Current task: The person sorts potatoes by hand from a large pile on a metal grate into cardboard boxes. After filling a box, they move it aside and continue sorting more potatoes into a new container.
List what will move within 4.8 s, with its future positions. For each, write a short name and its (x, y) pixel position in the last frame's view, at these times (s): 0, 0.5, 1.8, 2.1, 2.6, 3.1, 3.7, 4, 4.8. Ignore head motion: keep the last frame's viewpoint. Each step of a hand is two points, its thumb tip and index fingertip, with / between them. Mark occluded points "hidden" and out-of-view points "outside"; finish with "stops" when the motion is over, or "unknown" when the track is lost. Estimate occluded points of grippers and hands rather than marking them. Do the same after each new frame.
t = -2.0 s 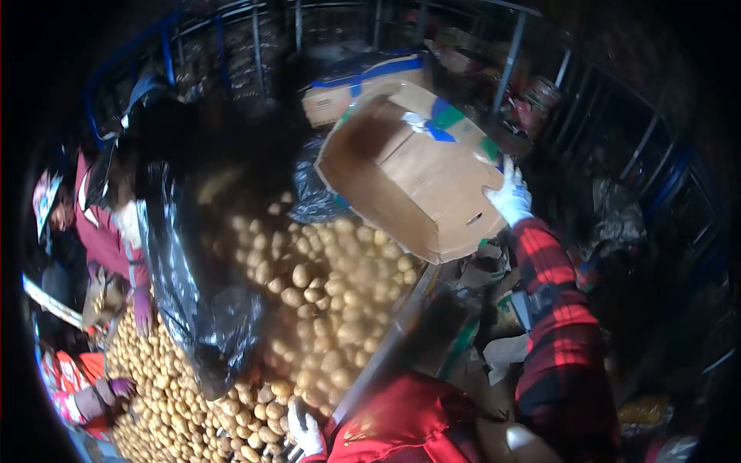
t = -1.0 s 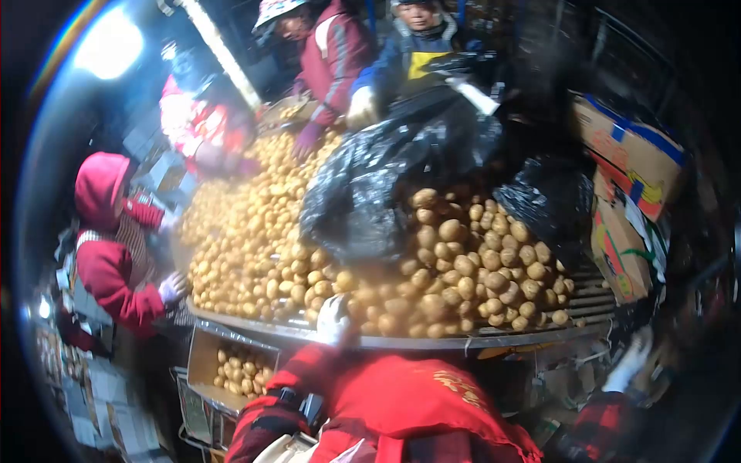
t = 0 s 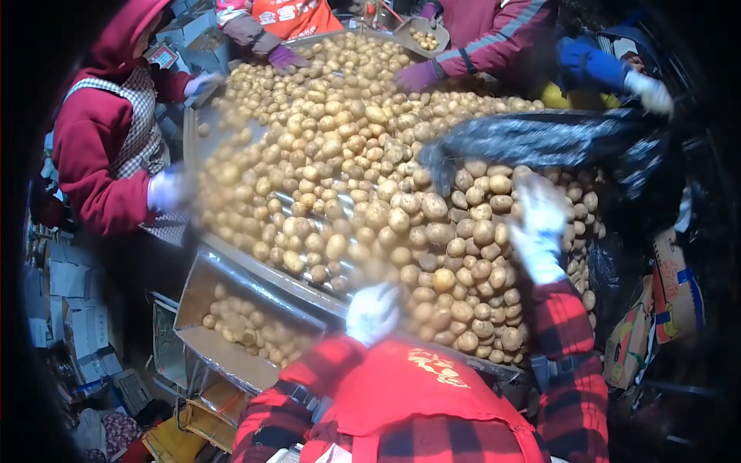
black plastic bag: (556, 141) (556, 141) (505, 126) (485, 130) (555, 127) stops
brown potato: hidden hidden (367, 302) (347, 328) (258, 406) (298, 457) hidden hidden hidden
left hand: (394, 305)/(399, 290) (425, 286)/(432, 263) (368, 275)/(378, 264) (351, 330)/(356, 292) (238, 389)/(247, 374) (269, 453)/(262, 454) (323, 297)/(326, 281) (335, 271)/(343, 263) (365, 236)/(395, 234)
right hand: (512, 218)/(519, 183) (535, 197)/(530, 182) (398, 167)/(396, 151) (409, 170)/(402, 155) (241, 369)/(213, 351) (306, 356)/(294, 347) (373, 220)/(372, 199) (360, 243)/(353, 223) (413, 231)/(425, 201)

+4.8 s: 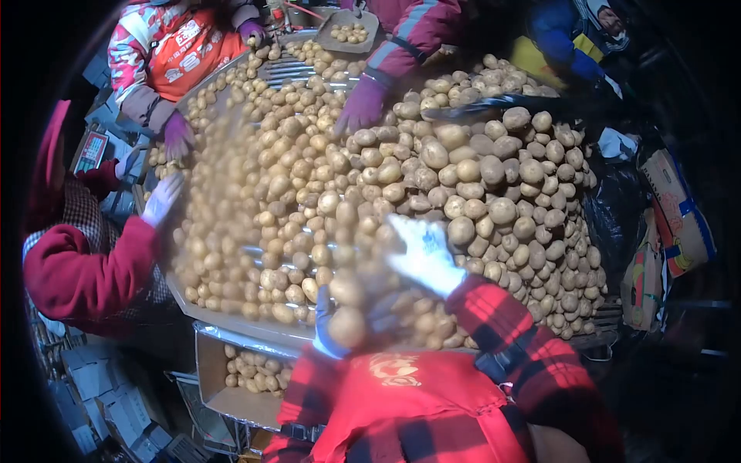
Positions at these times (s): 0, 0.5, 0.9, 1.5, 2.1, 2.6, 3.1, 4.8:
handful of large potatoes: (346, 313) (349, 319) (346, 327) (341, 342) (314, 424) (307, 431) outside hidden
oval potato: hidden hidden (468, 238) (440, 235) (238, 381) hidden hidden hidden
left hand: (337, 284)/(368, 268) (327, 290)/(361, 274) (322, 296)/(360, 285) (317, 322)/(353, 303) (303, 405)/(306, 386) (295, 426)/(298, 404) (278, 456)/(285, 457) (365, 269)/(369, 257)
right hand: (387, 253)/(391, 217) (377, 175)/(380, 166) (468, 212)/(455, 214) (446, 251)/(441, 215) (273, 395)/(251, 388) (320, 284)/(310, 275) (327, 412)/(312, 414) (386, 141)/(385, 107)

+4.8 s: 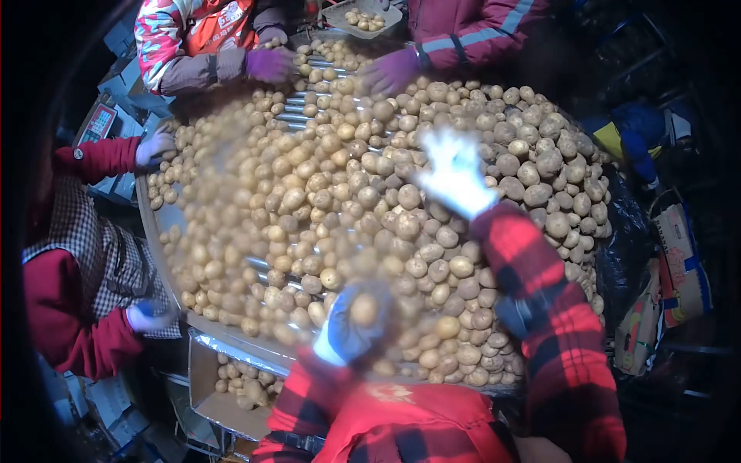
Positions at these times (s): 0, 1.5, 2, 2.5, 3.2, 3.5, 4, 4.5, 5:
pair of potatoes: (364, 309) (303, 345) (260, 401) hidden hidden hidden hidden hidden hidden
pair of potatoes: hidden hidden hidden hidden hidden hidden (324, 252) (318, 323) (282, 359)
left hand: (381, 307)/(385, 293) (293, 330)/(318, 302) (252, 393)/(252, 373) (306, 264)/(298, 235) (283, 194)/(278, 184) (269, 207)/(269, 197) (285, 253)/(302, 236) (322, 301)/(327, 278) (277, 356)/(286, 326)
right hand: (417, 171)/(422, 134) (294, 158)/(286, 145) (424, 153)/(428, 122) (381, 256)/(388, 217) (298, 146)/(292, 119) (315, 161)/(309, 135) (330, 260)/(315, 236) (308, 148)/(298, 141) (263, 217)/(244, 202)

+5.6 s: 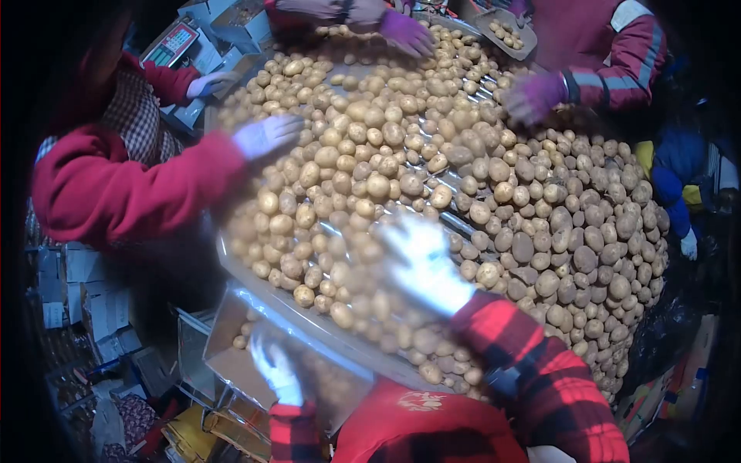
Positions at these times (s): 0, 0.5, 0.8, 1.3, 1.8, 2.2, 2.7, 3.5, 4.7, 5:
handful of small potatoes: hidden hidden hidden hidden hidden (394, 266) (390, 256) (356, 251) (359, 253) (359, 260)
left hand: (272, 341)/(265, 328) (319, 299)/(308, 282) (320, 298)/(309, 283) (321, 296)/(309, 278) (400, 244)/(421, 224) (401, 247)/(413, 220) (379, 232)/(404, 213) (359, 246)/(369, 227) (350, 254)/(368, 217) (359, 261)/(369, 225)
right hand: (392, 263)/(380, 234) (395, 130)/(383, 117) (440, 169)/(426, 156) (444, 191)/(439, 183) (426, 184)/(413, 174) (428, 193)/(420, 171) (409, 164)/(402, 154) (421, 108)/(410, 97) (381, 211)/(363, 200) (337, 144)/(326, 135)

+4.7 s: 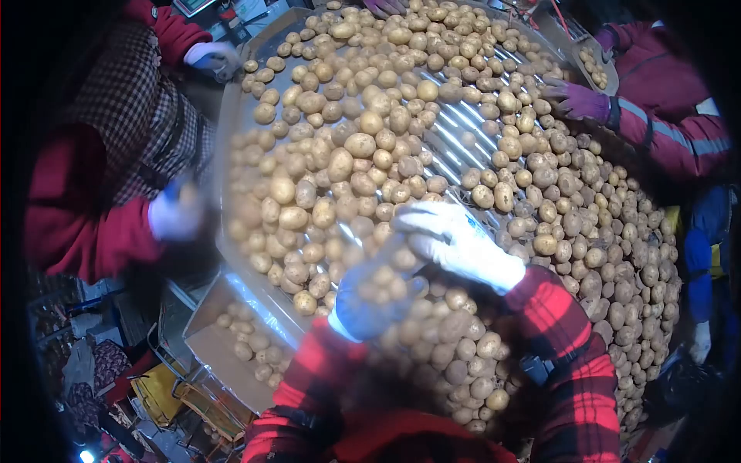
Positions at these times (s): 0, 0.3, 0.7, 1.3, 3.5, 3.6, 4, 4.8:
handful of small potatoes: (383, 284) (381, 293) (380, 287) (375, 274) (354, 304) (297, 332) (164, 348) hidden
left hand: (374, 286)/(401, 240) (382, 296)/(400, 250) (404, 291)/(408, 269) (350, 250)/(386, 231) (322, 286)/(353, 258) (267, 317)/(289, 295) (159, 362)/(169, 342) (160, 351)/(166, 338)
right hand: (420, 240)/(401, 220) (381, 137)/(370, 123) (457, 127)/(450, 115) (431, 205)/(425, 185) (500, 266)/(491, 239) (500, 298)/(490, 272) (385, 374)/(382, 332) (373, 406)/(356, 392)

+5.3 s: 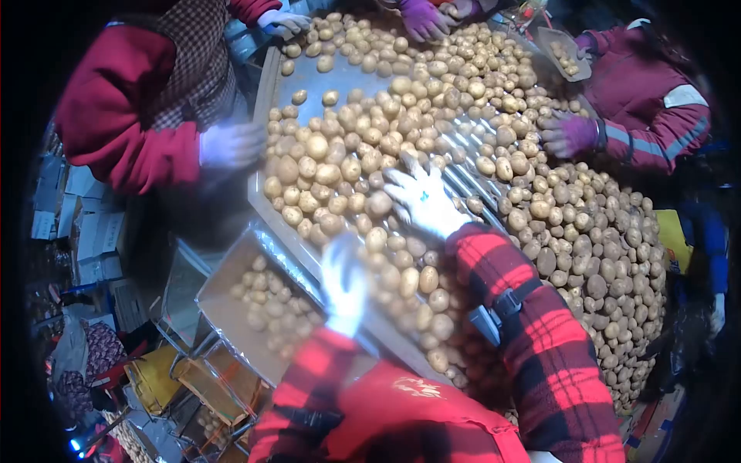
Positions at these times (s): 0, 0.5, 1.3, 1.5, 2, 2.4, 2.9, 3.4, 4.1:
handful of small potatoes: hidden hidden hidden hidden (392, 254) (378, 283) (351, 297) (375, 283) (376, 256)
left hand: (357, 264)/(354, 245) (377, 255)/(378, 236) (411, 243)/(428, 237) (414, 243)/(426, 231) (390, 235)/(405, 222) (379, 270)/(392, 243) (346, 271)/(360, 262) (373, 266)/(392, 256) (371, 230)/(395, 215)
right hand: (398, 200)/(388, 185) (474, 145)/(474, 118) (452, 217)/(444, 206) (427, 179)/(426, 170) (418, 208)/(408, 197) (411, 259)/(400, 243) (414, 329)/(401, 318) (434, 194)/(436, 183) (435, 163)/(429, 156)

